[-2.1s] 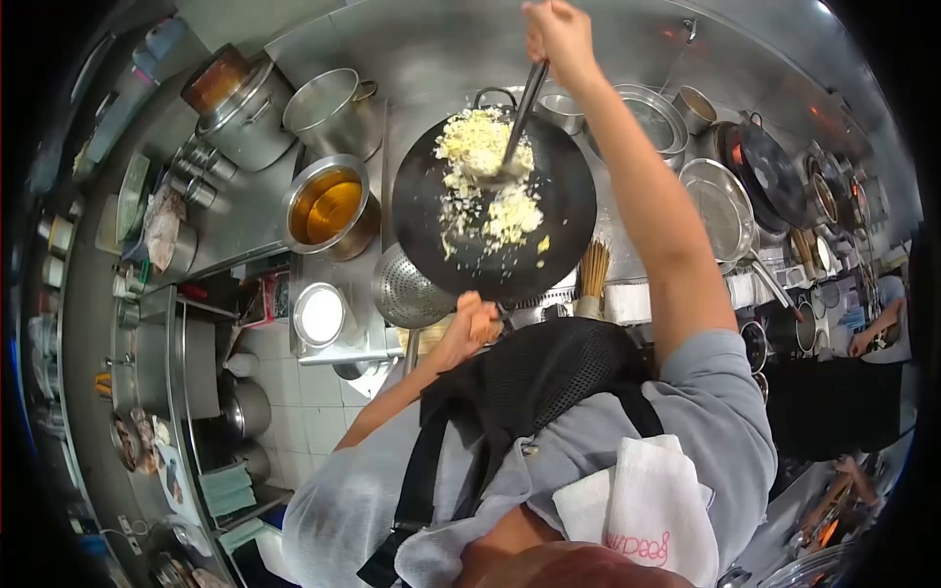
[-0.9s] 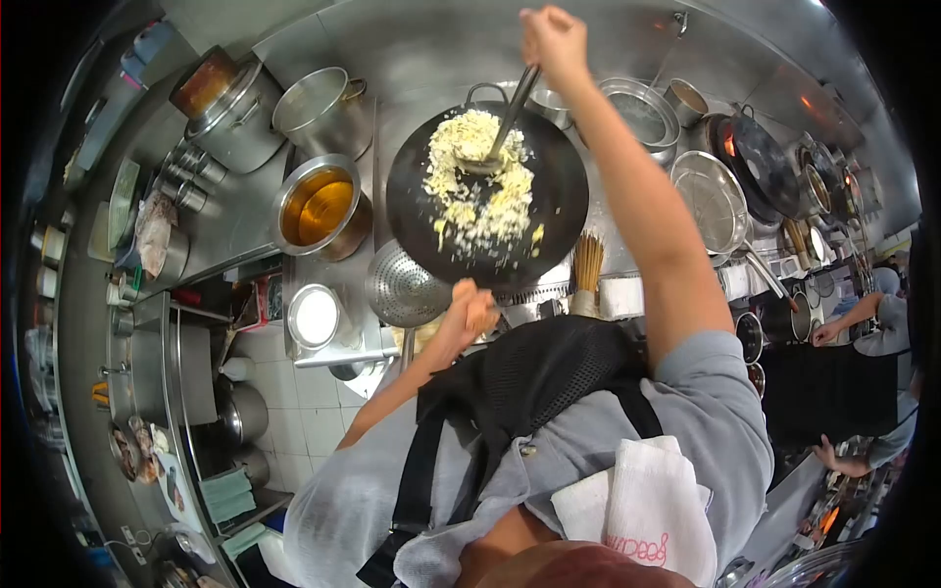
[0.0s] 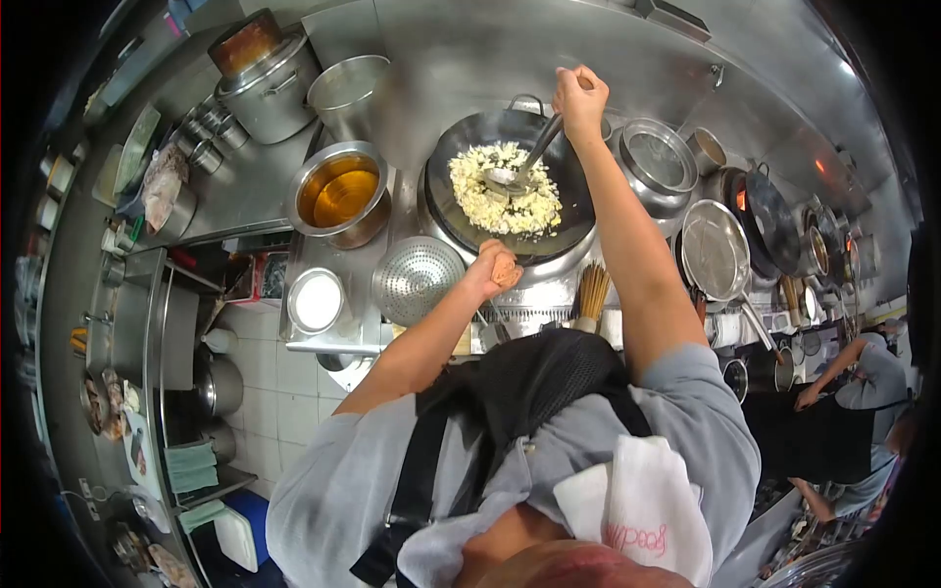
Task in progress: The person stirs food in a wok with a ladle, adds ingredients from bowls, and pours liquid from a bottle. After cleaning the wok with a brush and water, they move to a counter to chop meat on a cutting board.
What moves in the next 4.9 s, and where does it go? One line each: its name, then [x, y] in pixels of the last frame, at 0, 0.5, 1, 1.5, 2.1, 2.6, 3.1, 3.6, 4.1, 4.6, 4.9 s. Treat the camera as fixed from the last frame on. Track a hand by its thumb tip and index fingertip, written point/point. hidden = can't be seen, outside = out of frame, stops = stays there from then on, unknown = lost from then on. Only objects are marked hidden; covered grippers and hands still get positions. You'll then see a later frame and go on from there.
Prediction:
black wok: [509, 182] [513, 184] [515, 181] [516, 184] [516, 184] [516, 184] [516, 184] [510, 184] [512, 197] [506, 221] [508, 200]
metal ladle with wooden handle: [535, 151] [554, 156] [541, 234] [541, 234] [541, 234] [541, 234] [541, 234] [537, 185] [557, 154] [562, 146] [537, 149]
orange cloth: [504, 269] [506, 268] [496, 272] [438, 397] [444, 414] [441, 411] [460, 318] [508, 267] [509, 286] [486, 343] [495, 290]
left hand: [510, 245]/[498, 242] [508, 246]/[502, 245] [501, 246]/[506, 254] [447, 382]/[448, 386] [446, 401]/[453, 400] [432, 395]/[455, 389] [466, 310]/[471, 307] [512, 234]/[514, 251] [508, 267]/[501, 273] [499, 319]/[498, 322] [498, 268]/[497, 274]
right hand: [558, 65]/[571, 88] [539, 58]/[553, 81] [573, 411]/[571, 417] [576, 359]/[574, 363] [536, 344]/[540, 353] [542, 360]/[548, 369] [607, 332]/[584, 337] [547, 152]/[560, 164] [541, 59]/[556, 85] [586, 8]/[597, 34] [539, 54]/[551, 74]

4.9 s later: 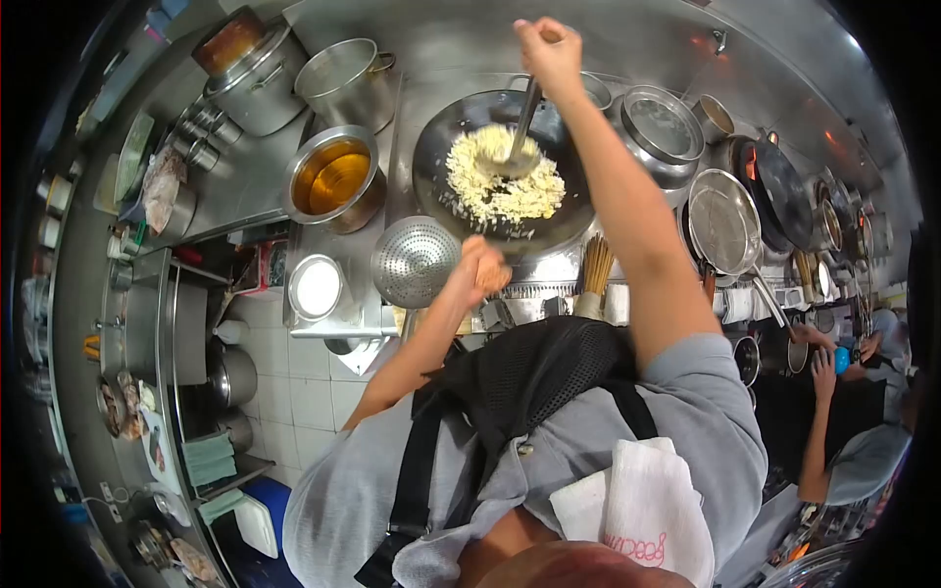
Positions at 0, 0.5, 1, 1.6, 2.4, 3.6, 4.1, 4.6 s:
black wok: [503, 175] [510, 179] [508, 156] [498, 168] [472, 182] [511, 154] stops
metal ladle with wooden handle: [525, 121] [535, 117] [532, 139] [544, 241] stops
orange cloth: [490, 269] [485, 283] [497, 246] [453, 279] [456, 305] [486, 243] [428, 343] [445, 379]
left hand: [492, 246]/[491, 252] [489, 266]/[493, 271] [500, 227]/[488, 220] [459, 257]/[457, 255] [459, 281]/[462, 280] [488, 214]/[486, 217] [439, 326]/[444, 330] [457, 366]/[459, 366]
right hand: [515, 22]/[530, 42] [555, 12]/[567, 33] [540, 70]/[550, 93] [566, 398]/[569, 400] [581, 343]/[581, 345] [569, 331]/[564, 341] [566, 291]/[571, 298] [530, 273]/[531, 282]

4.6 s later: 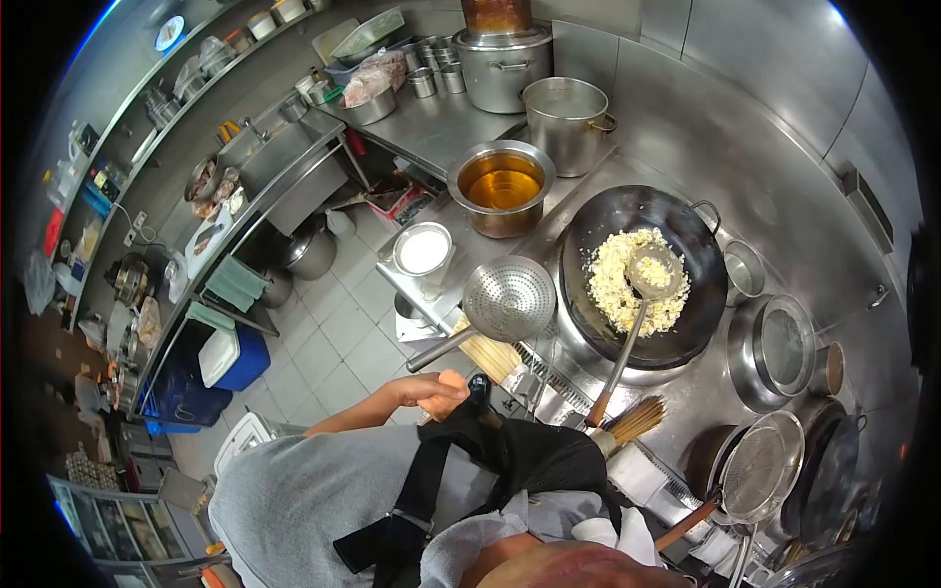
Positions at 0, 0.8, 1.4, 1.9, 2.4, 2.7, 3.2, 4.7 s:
black wok: [644, 275] [644, 275] [642, 275] [611, 301] [610, 296] [611, 296] [615, 298] [622, 296]
metal ladle with wooden handle: [631, 334] [631, 334] [661, 274] [688, 257] [682, 282] [686, 261] [686, 272] [681, 262]
orange cloth: [445, 394] [526, 331] [583, 339] [520, 377] [521, 366] [517, 360] [522, 362] [535, 356]
left hand: [463, 393]/[465, 396] [539, 323]/[544, 325] [597, 325]/[594, 321] [535, 373]/[532, 370] [539, 348]/[539, 357] [532, 353]/[530, 349] [535, 356]/[536, 348] [551, 349]/[551, 351]
right hand: [584, 381]/[579, 389] [605, 461]/[591, 449] [668, 224]/[664, 253] [739, 140]/[742, 176] [737, 127]/[741, 148] [739, 158]/[738, 185] [747, 138]/[748, 162] [740, 182]/[736, 204]

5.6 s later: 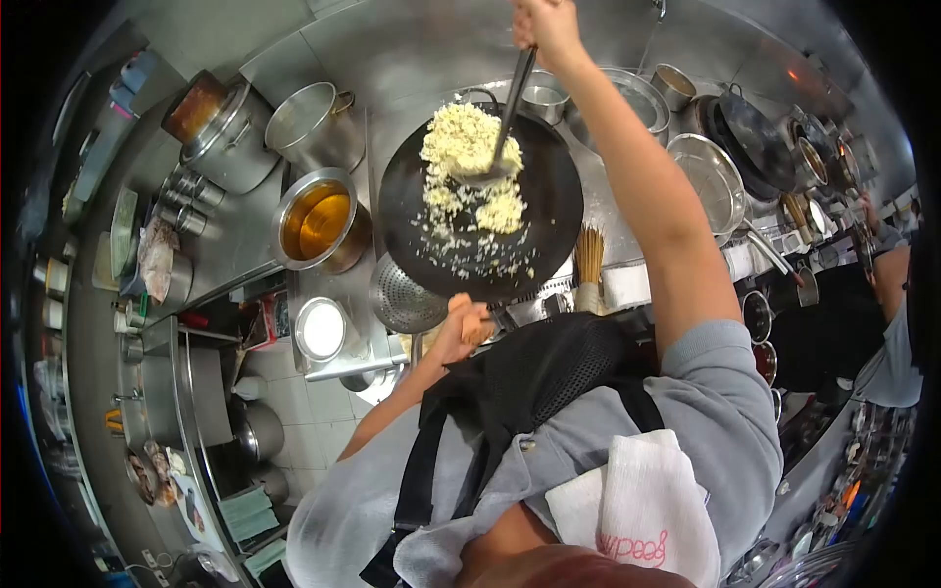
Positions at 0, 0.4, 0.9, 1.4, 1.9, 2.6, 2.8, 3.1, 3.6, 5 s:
black wok: [482, 203] [477, 202] [473, 207] [475, 198] [467, 178] [467, 196] [457, 176] stops
metal ladle with wooden handle: [507, 121] [501, 122] [507, 117] [499, 137] [485, 153] [507, 127] [491, 112] [452, 128] [454, 137] [518, 140]
orange cloth: [470, 320] [465, 316] [467, 322] [475, 307] [476, 271] [482, 313] [481, 254] [474, 287] [425, 336] [464, 297]
left hand: [477, 301]/[483, 304] [470, 298]/[473, 299] [478, 304]/[472, 307] [476, 282]/[478, 283] [474, 246]/[468, 245] [482, 290]/[489, 297] [481, 232]/[476, 234] [465, 257]/[476, 265] [405, 313]/[425, 315] [461, 278]/[464, 278]
right hand: outside/[519, 12] [499, 8]/[508, 26] outside [448, 1]/[464, 15] [445, 49]/[455, 65] outside outside [453, 24]/[478, 38] [438, 69]/[455, 80] [511, 41]/[531, 59]

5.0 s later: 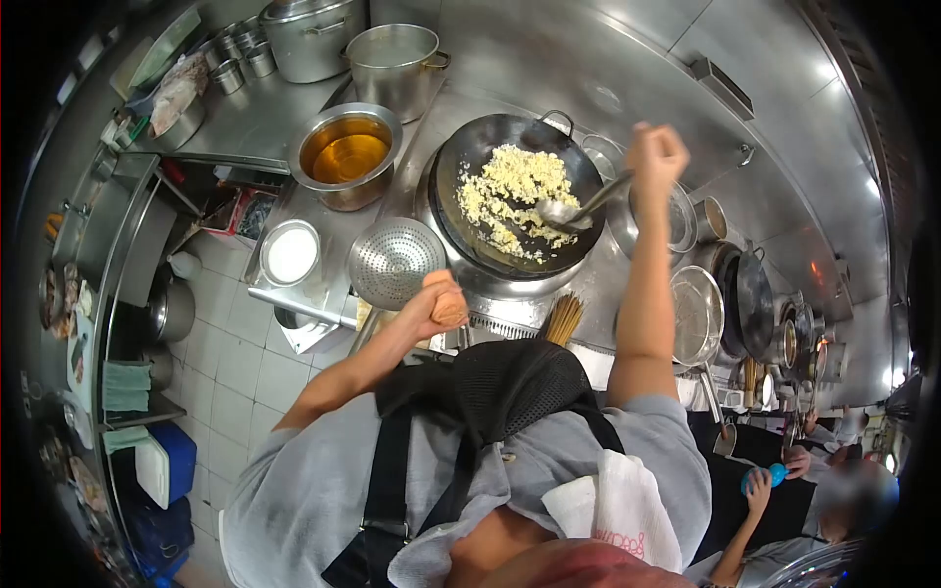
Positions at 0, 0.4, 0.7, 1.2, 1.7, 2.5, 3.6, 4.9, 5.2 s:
black wok: [519, 194] [523, 196] [523, 215] [518, 231] [522, 217] [520, 222] [515, 239] stops
metal ladle with wooden handle: [591, 203] [594, 148] [579, 193] [597, 193] [567, 213] [565, 214] [602, 201] [610, 208] [598, 191]
orange cloth: [448, 301] [485, 272] [485, 303] [455, 322] [466, 292] [469, 302] [442, 340] [446, 325] [439, 327]
left hand: [457, 284]/[457, 285] [498, 245]/[495, 258] [490, 277]/[488, 278] [466, 305]/[466, 305] [475, 274]/[472, 273] [479, 282]/[471, 284] [458, 321]/[452, 317] [457, 306]/[453, 304] [456, 301]/[451, 301]
right hand: [643, 123]/[647, 148] [668, 115]/[669, 138] [664, 66]/[661, 95] [654, 45]/[659, 77] [617, 84]/[617, 105] [595, 79]/[600, 105] [677, 83]/[676, 110] [690, 98]/[689, 124] [667, 110]/[670, 135]

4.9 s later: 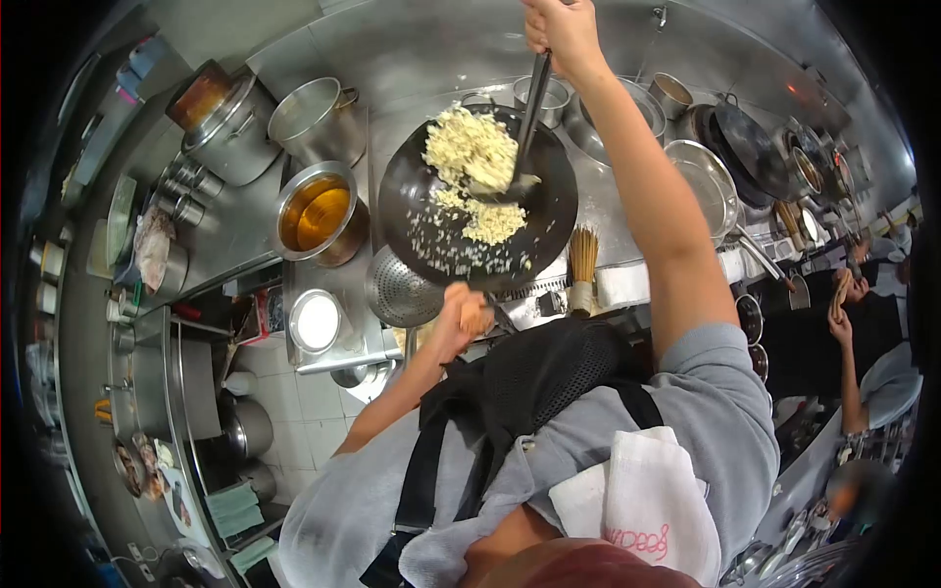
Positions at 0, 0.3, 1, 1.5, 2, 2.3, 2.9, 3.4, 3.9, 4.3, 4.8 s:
black wok: [478, 200] [477, 202] [475, 179] [480, 184] [468, 168] stops
metal ladle with wooden handle: [526, 129] [512, 122] [496, 148] [477, 140] [501, 139] [449, 122] [494, 131] [503, 125] [473, 140] [501, 121] [488, 109]
orange cloth: [470, 312] [464, 316] [479, 267] [481, 284] [476, 248] stops
left hand: [472, 290]/[468, 290] [467, 286]/[463, 289] [475, 241]/[474, 243] [477, 263]/[484, 269] [475, 221]/[476, 226] [479, 224]/[473, 225] stops
right hand: outside/[542, 15] [523, 17]/[539, 35] [484, 54]/[497, 69] [497, 51]/[512, 69] [522, 28]/[539, 47] [462, 55]/[484, 70] [459, 53]/[475, 63] [458, 36]/[483, 50] [472, 59]/[490, 72] [534, 34]/[542, 48] [537, 15]/[543, 29]

